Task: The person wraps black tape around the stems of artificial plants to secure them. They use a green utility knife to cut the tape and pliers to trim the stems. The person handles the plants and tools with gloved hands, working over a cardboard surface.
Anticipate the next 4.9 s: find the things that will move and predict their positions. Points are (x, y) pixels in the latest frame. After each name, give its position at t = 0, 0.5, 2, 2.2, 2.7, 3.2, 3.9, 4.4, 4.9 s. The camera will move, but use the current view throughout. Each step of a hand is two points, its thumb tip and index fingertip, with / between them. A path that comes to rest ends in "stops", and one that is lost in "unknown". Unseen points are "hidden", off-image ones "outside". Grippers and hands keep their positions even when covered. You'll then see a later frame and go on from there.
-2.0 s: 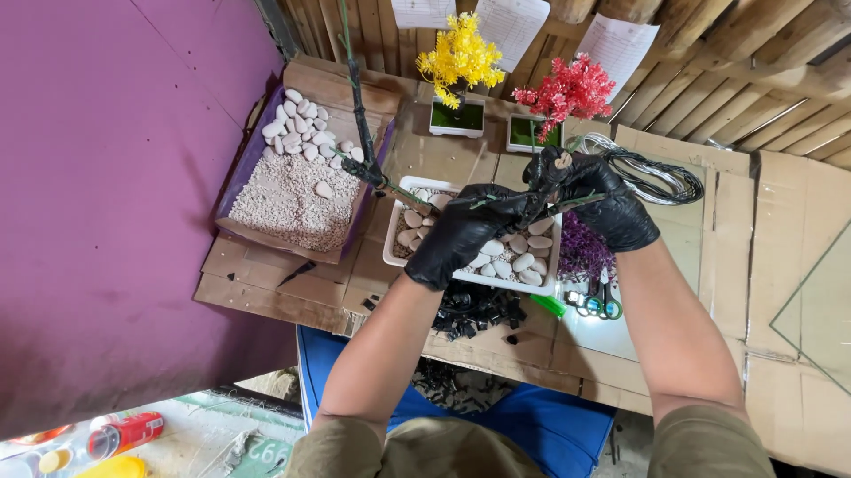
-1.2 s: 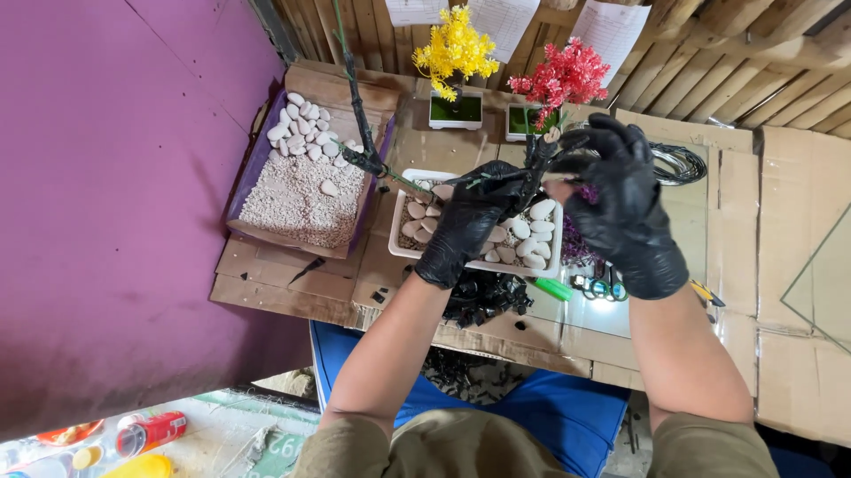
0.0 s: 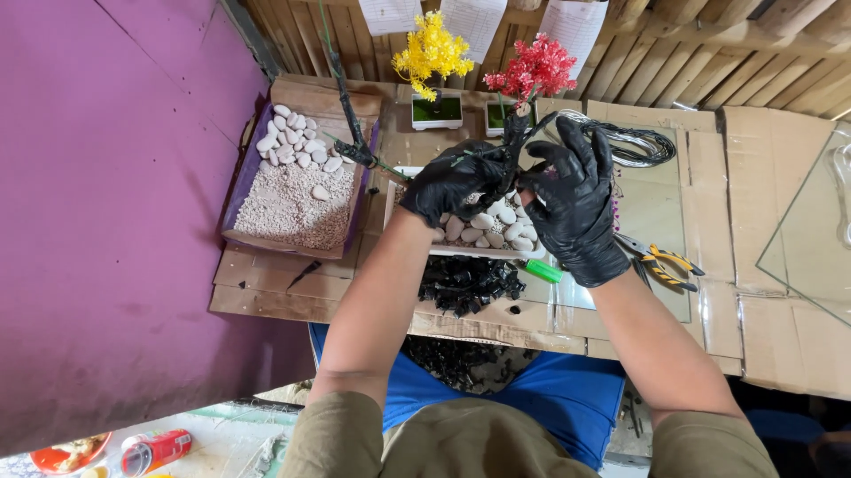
green lighter: (541, 271) (541, 271) (547, 224) (545, 223) (548, 217) (540, 208) (520, 233) (543, 240) (572, 318)
left hand: (508, 143)/(500, 125) (518, 137)/(509, 118) (533, 157)/(523, 133) (534, 160)/(523, 135) (536, 166)/(524, 140) (533, 164)/(520, 138) (533, 174)/(518, 141) (492, 135)/(503, 116) (462, 299)/(477, 298)
right hand: (517, 186)/(521, 183) (533, 203)/(539, 199) (521, 208)/(532, 222) (521, 212)/(529, 229) (523, 203)/(532, 233) (516, 201)/(526, 221) (505, 210)/(508, 194) (554, 215)/(543, 213) (552, 319)/(561, 300)

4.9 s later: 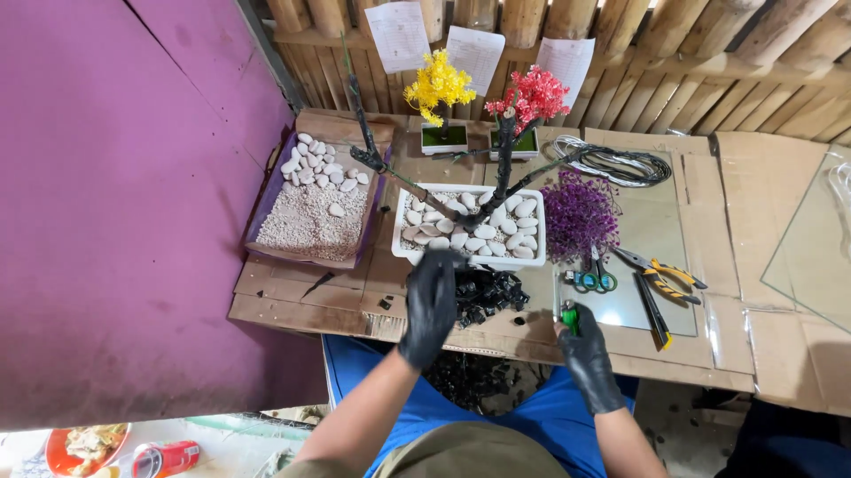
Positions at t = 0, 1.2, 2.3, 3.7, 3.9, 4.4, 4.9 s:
green lighter: (569, 319) (544, 294) (538, 289) (541, 278) (547, 274) (543, 196) hidden
left hand: (456, 281)/(471, 283) (478, 385)/(473, 382) (480, 386)/(477, 380) (434, 291)/(435, 276) (437, 279)/(424, 261) (443, 283)/(421, 260) (444, 281)/(423, 261)
right hand: (550, 321)/(560, 304) (543, 295)/(542, 284) (535, 293)/(538, 276) (539, 283)/(547, 268) (546, 282)/(558, 260) (533, 201)/(538, 184) (497, 185)/(495, 175)

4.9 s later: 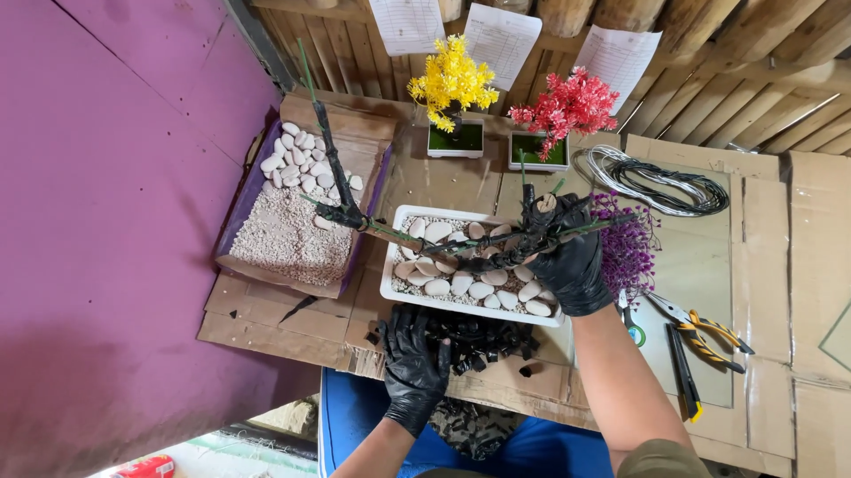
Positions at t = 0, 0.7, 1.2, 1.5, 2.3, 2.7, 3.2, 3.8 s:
green lighter: hidden hidden (589, 240) (557, 255) stops
right hand: (523, 240)/(521, 220) (521, 229)/(528, 211) (565, 239)/(579, 216) (532, 259)/(546, 246) (528, 260)/(535, 238) (528, 261)/(533, 245) stops

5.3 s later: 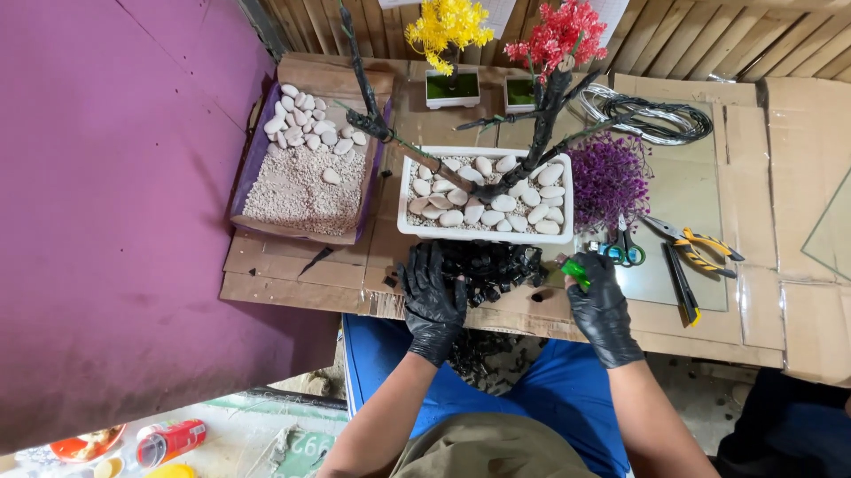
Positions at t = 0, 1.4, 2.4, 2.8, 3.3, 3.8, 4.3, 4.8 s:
black tape strip: hidden hidden (508, 276) (528, 291) (537, 276) (540, 289) (572, 294) (557, 309)
left hand: (463, 272)/(439, 245) (467, 282)/(429, 247) (479, 293)/(478, 257) (512, 296)/(507, 265) (483, 281)/(479, 252) (525, 280)/(538, 270) (554, 312)/(564, 296) (547, 308)/(553, 304)
right hand: (565, 276)/(575, 256) (512, 266)/(514, 261) (543, 268)/(538, 269) (565, 283)/(561, 288) (610, 271)/(595, 280) (596, 281)/(584, 282) (602, 284)/(600, 285) (564, 308)/(556, 305)

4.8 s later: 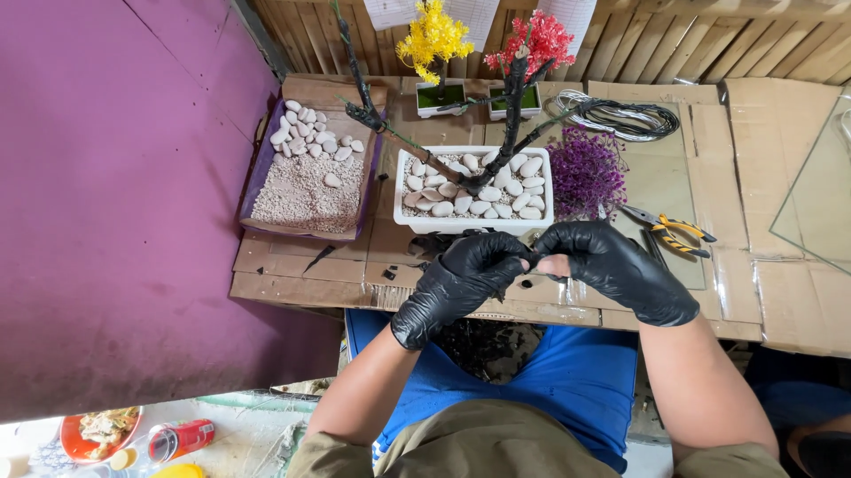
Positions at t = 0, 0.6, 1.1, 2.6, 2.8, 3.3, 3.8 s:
black tape strip: (531, 260) (524, 265) (525, 268) (502, 251) (513, 264) (525, 267) (509, 259)
left hand: (522, 261)/(528, 258) (520, 263)/(518, 281) (514, 247)/(511, 267) (470, 232)/(484, 220) (490, 245)/(504, 250) (499, 275)/(499, 289) (484, 272)/(480, 266)
right hand: (536, 257)/(530, 257) (525, 263)/(526, 278) (568, 250)/(568, 262) (517, 252)/(509, 255) (542, 235)/(528, 238) (582, 226)/(570, 223) (576, 227)/(567, 222)

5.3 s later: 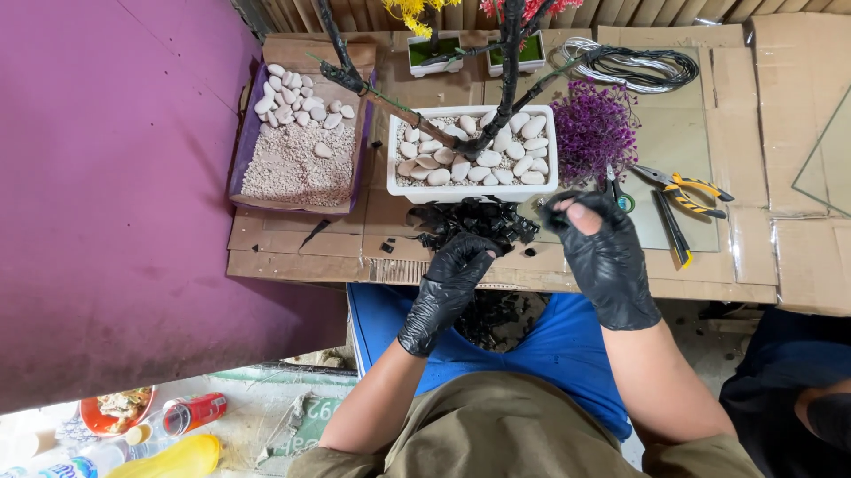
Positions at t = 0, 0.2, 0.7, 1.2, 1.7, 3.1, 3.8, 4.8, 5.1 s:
black tape strip: (529, 226) (519, 243) (501, 242) (493, 242) (511, 239) (484, 226) (465, 219) (485, 232) (502, 251)
left hand: (493, 244)/(499, 243) (490, 239)/(497, 236) (474, 223)/(484, 219) (468, 222)/(479, 207) (465, 219)/(475, 206) (452, 189)/(457, 193) (398, 179)/(399, 178) (408, 215)/(411, 217) (428, 230)/(435, 233)
right hand: (569, 209)/(568, 206) (531, 237)/(530, 235) (506, 256)/(507, 252) (505, 238)/(504, 241) (550, 219)/(548, 225) (507, 257)/(503, 250) (525, 246)/(522, 243) (565, 240)/(568, 234) (580, 261)/(580, 261)

